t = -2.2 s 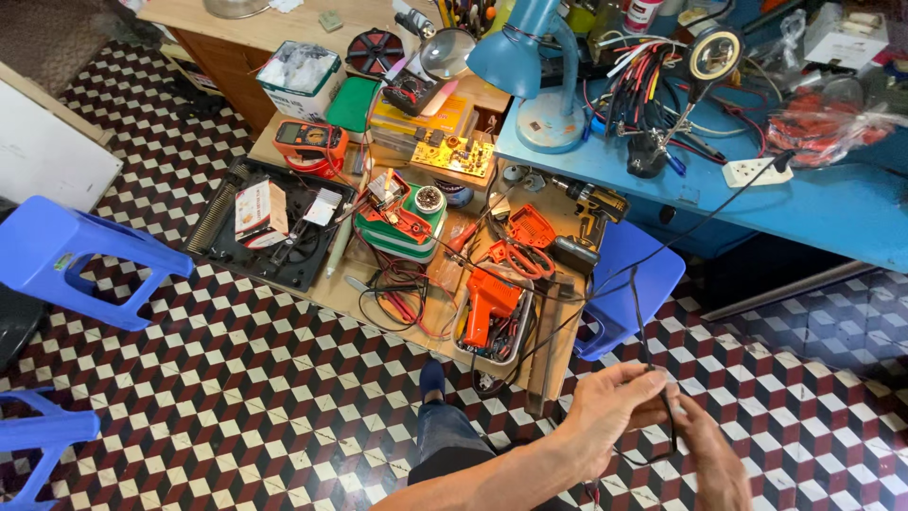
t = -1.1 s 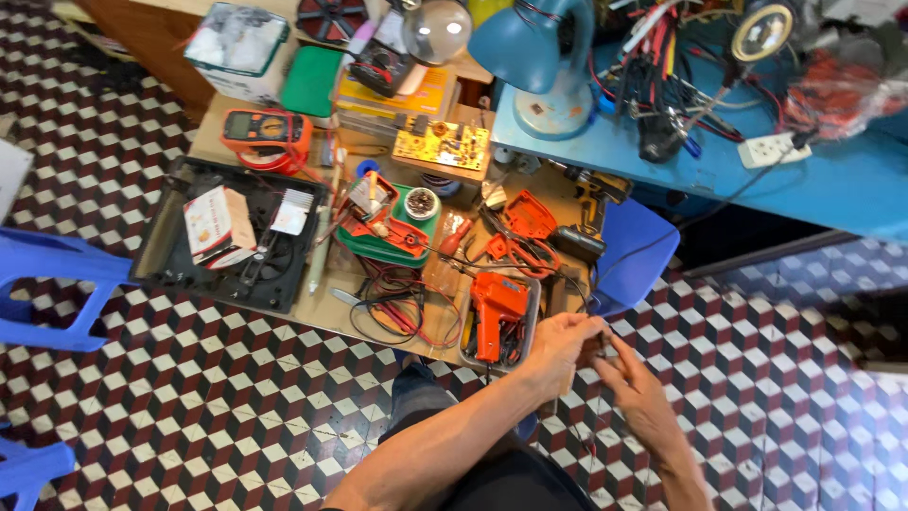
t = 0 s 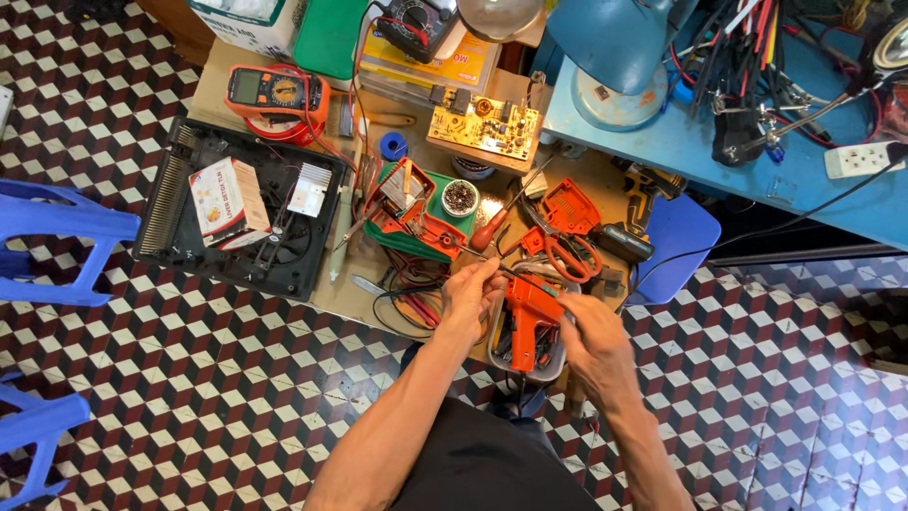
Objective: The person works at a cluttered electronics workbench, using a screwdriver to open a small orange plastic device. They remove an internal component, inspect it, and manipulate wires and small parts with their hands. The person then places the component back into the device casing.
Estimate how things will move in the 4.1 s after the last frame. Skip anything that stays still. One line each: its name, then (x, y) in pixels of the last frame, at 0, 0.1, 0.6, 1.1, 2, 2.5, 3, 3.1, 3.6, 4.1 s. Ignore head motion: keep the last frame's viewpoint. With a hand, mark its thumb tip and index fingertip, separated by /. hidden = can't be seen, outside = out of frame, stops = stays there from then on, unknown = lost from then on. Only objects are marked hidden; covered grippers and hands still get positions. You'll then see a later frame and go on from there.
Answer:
black power cord: (629, 295) (625, 289) (610, 279) (614, 283) (603, 292) (605, 290) stops
left hand: (493, 262)/(492, 268) (492, 261)/(491, 268) (441, 258)/(442, 266) (444, 245)/(441, 255) (438, 254)/(438, 271) (443, 248)/(445, 257) (454, 246)/(454, 254) stops
right hand: (566, 326)/(567, 302) (515, 287)/(520, 263) (485, 264)/(487, 257) (478, 258)/(478, 261) (478, 253)/(475, 260) (470, 243)/(468, 252) (477, 259)/(475, 259) (477, 261)/(476, 263) (482, 261)/(478, 268) (477, 258)/(476, 261)

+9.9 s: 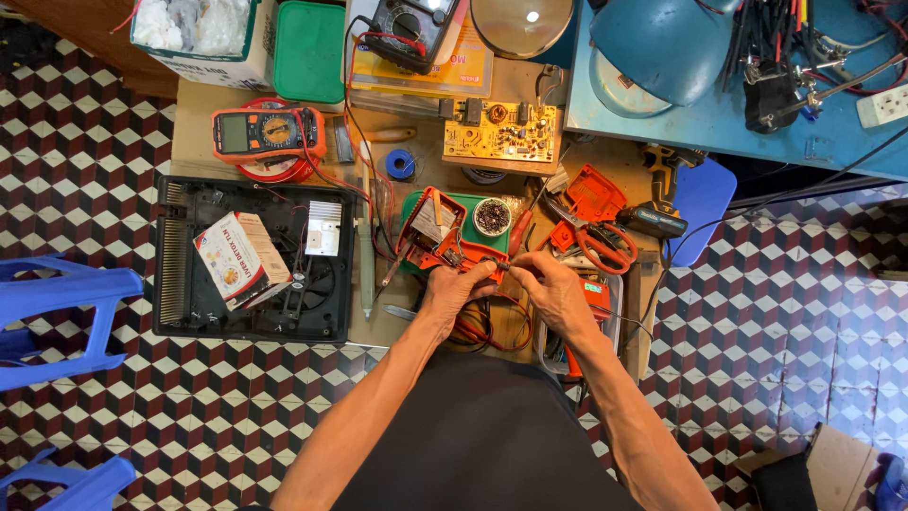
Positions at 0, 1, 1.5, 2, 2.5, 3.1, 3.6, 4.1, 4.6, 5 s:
right hand: (515, 271)/(515, 264) (511, 273)/(511, 261) (511, 275)/(514, 271) (512, 270)/(509, 271) (511, 271)/(510, 261) (508, 272)/(505, 257) (506, 272)/(506, 261) (505, 269)/(506, 257) (529, 274)/(530, 252) (515, 273)/(514, 273)

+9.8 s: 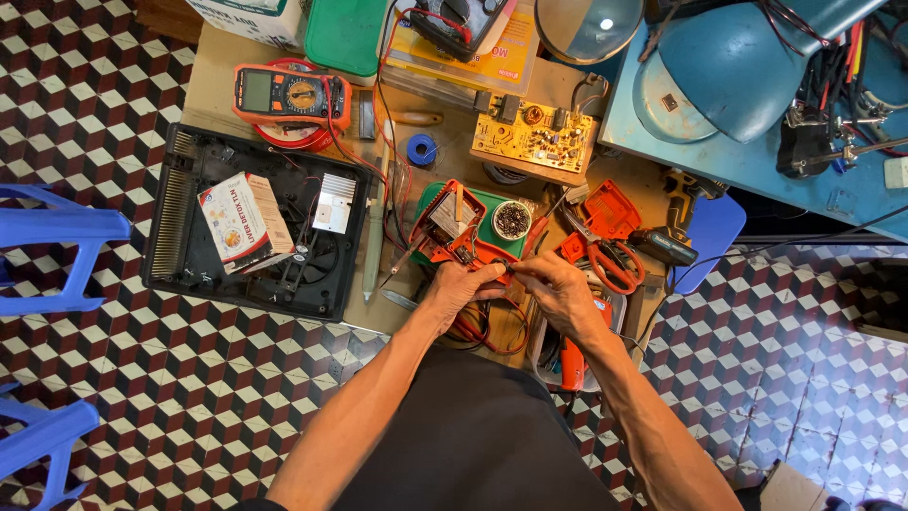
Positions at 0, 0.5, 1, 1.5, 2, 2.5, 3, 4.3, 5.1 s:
left hand: (499, 267)/(501, 267) (497, 269)/(500, 261) (498, 269)/(501, 271) (504, 274)/(504, 275) (506, 270)/(502, 276) (495, 260)/(500, 268) (496, 264)/(501, 271) (449, 288)/(449, 287) (453, 269)/(444, 280)
right hand: (519, 279)/(513, 269) (539, 278)/(534, 260) (523, 272)/(520, 282) (520, 271)/(517, 281) (523, 272)/(520, 277) (522, 265)/(519, 270) (507, 267)/(510, 268) (476, 280)/(492, 269) (470, 279)/(480, 273)

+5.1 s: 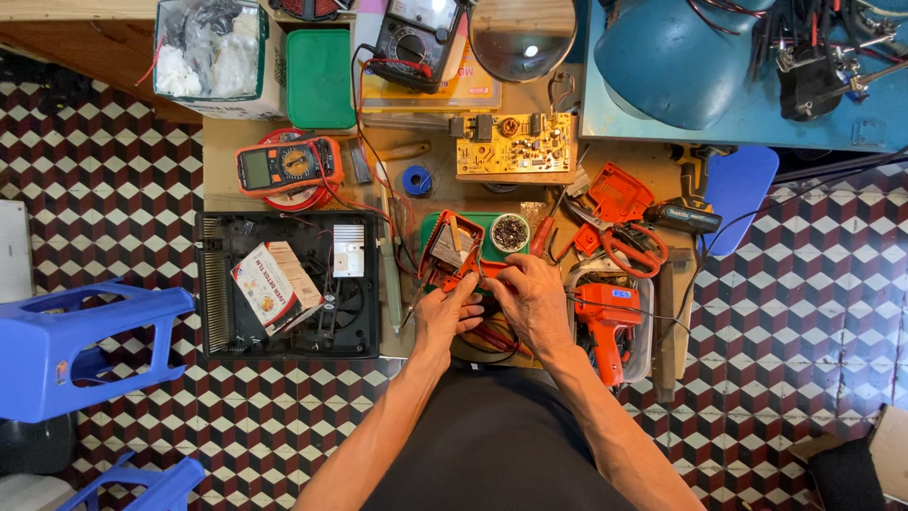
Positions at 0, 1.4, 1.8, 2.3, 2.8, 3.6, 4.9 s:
black power cord: (697, 273) (700, 273) (700, 277) (698, 275) (698, 278) (728, 272) (720, 278)
left hand: (473, 278)/(471, 288) (461, 268)/(434, 240) (437, 259)/(427, 240) (429, 260)/(425, 242) (425, 261)/(423, 243) (434, 255)/(432, 237) (433, 253)/(430, 239)
right hand: (490, 285)/(500, 276) (521, 294)/(536, 258) (525, 296)/(537, 261) stops

